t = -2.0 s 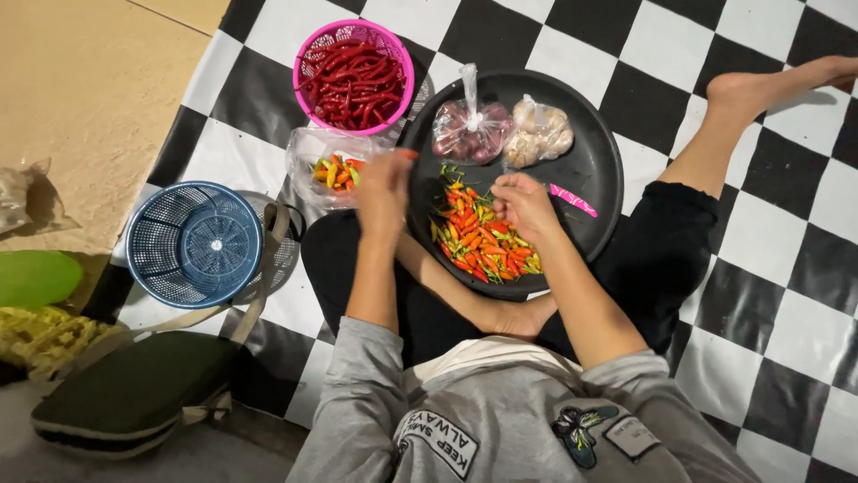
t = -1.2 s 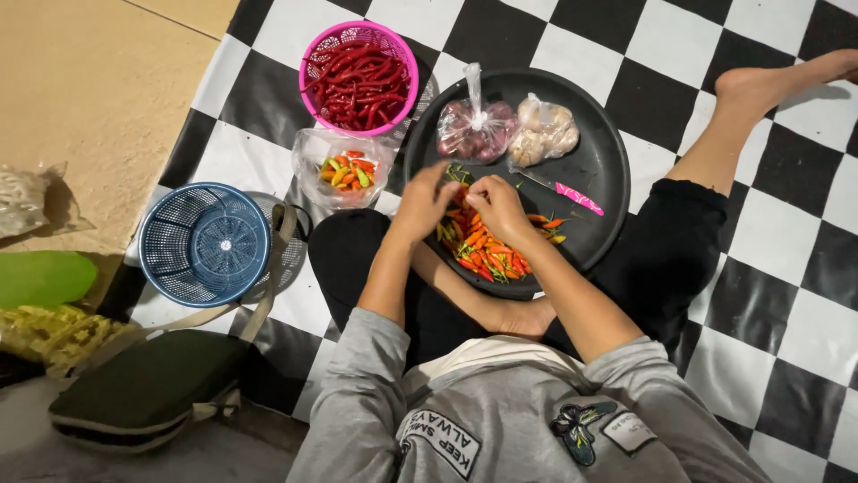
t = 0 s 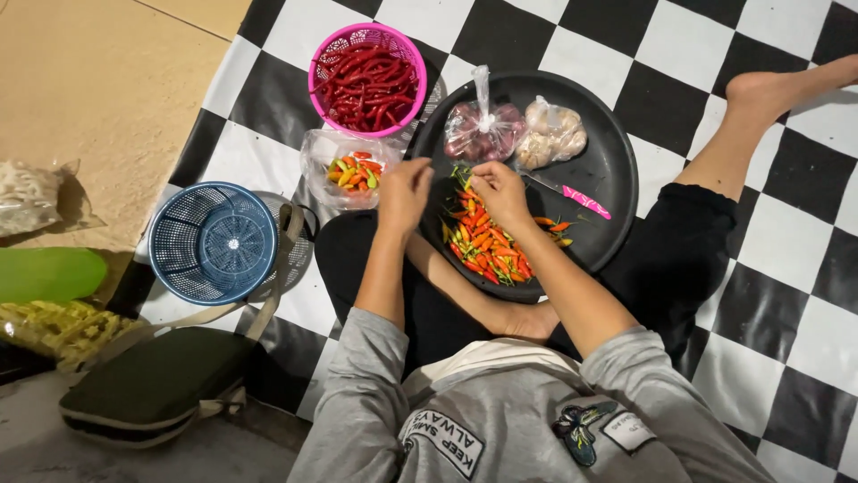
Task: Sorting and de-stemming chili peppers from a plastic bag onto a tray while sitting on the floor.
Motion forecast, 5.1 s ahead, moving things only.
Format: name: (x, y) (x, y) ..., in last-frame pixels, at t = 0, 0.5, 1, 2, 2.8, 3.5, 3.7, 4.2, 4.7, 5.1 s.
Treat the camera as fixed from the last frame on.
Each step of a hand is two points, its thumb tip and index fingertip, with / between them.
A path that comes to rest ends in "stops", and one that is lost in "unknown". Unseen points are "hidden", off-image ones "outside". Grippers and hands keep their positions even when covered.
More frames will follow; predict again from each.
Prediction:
small red-orange chili pepper: (468, 181) (455, 179) (362, 154) hidden hidden hidden hidden hidden hidden hidden
left hand: (428, 172)/(429, 163) (452, 190)/(456, 176) (388, 166)/(391, 161) (462, 189)/(455, 178) (440, 173)/(447, 169) (380, 161)/(379, 153) (444, 180)/(444, 175) (456, 186)/(455, 180) (357, 153)/(354, 150) (424, 165)/(418, 153)
right hand: (472, 179)/(473, 169) (460, 176)/(464, 176) (499, 162)/(503, 166) (463, 201)/(464, 193) (490, 163)/(489, 170) (458, 191)/(464, 185) (454, 186)/(460, 176) (451, 185)/(454, 180) (507, 193)/(515, 174) (471, 206)/(480, 203)

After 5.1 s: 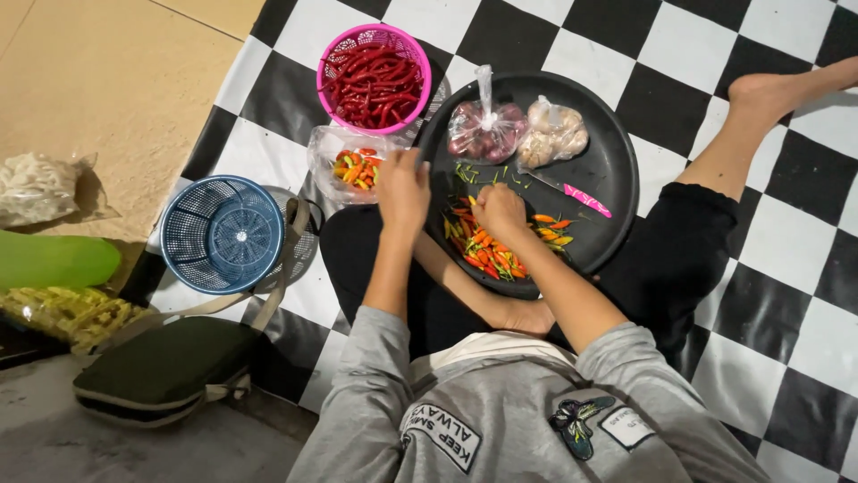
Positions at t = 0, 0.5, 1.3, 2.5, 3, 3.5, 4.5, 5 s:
small red-orange chili pepper: hidden (461, 182) (338, 160) hidden hidden hidden hidden hidden
small red-orange chili pepper: hidden hidden hidden (458, 183) (340, 160) hidden hidden hidden
small orange chili pepper: hidden hidden hidden hidden hidden hidden (459, 185) (335, 158)
left hand: (426, 167)/(420, 155) (460, 182)/(461, 178) (368, 162)/(370, 159) (456, 192)/(456, 182) (347, 164)/(365, 168) (381, 161)/(376, 149) (455, 193)/(456, 184) (367, 168)/(348, 154)
right hand: (474, 208)/(483, 205) (464, 188)/(466, 181) (487, 201)/(490, 194) (468, 174)/(470, 181) (506, 199)/(508, 180) (457, 217)/(464, 212) (469, 177)/(470, 178) (475, 204)/(475, 199)

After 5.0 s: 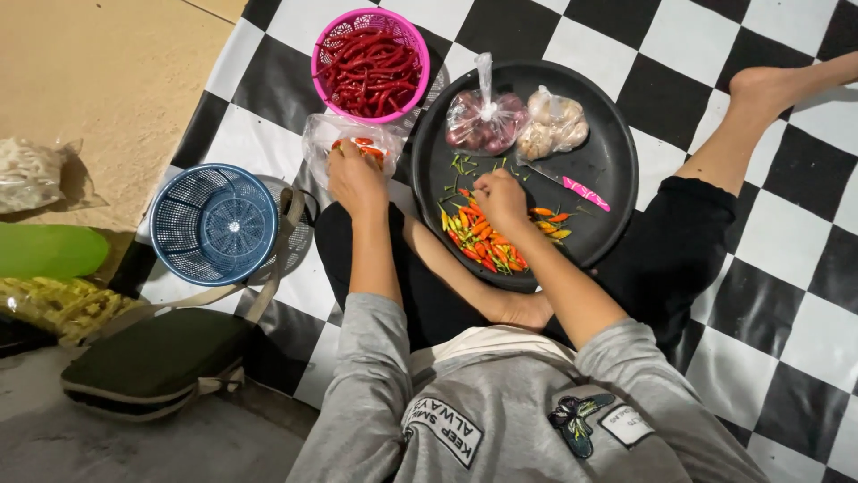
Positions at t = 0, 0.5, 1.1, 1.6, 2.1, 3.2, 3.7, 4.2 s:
small red chili pepper: hidden (470, 178) (465, 174) (338, 145) hidden hidden hidden hidden
left hand: (369, 156)/(349, 141) (433, 169)/(437, 161) (457, 178)/(461, 169) (369, 160)/(353, 134) (443, 176)/(441, 165) (372, 154)/(337, 131) (459, 187)/(453, 176) (457, 195)/(464, 185)
right hand: (477, 195)/(477, 190) (470, 187)/(471, 175) (473, 171)/(472, 172) (477, 196)/(479, 191) (462, 174)/(466, 173) (480, 196)/(487, 197) (459, 195)/(468, 189) (460, 181)/(461, 180)

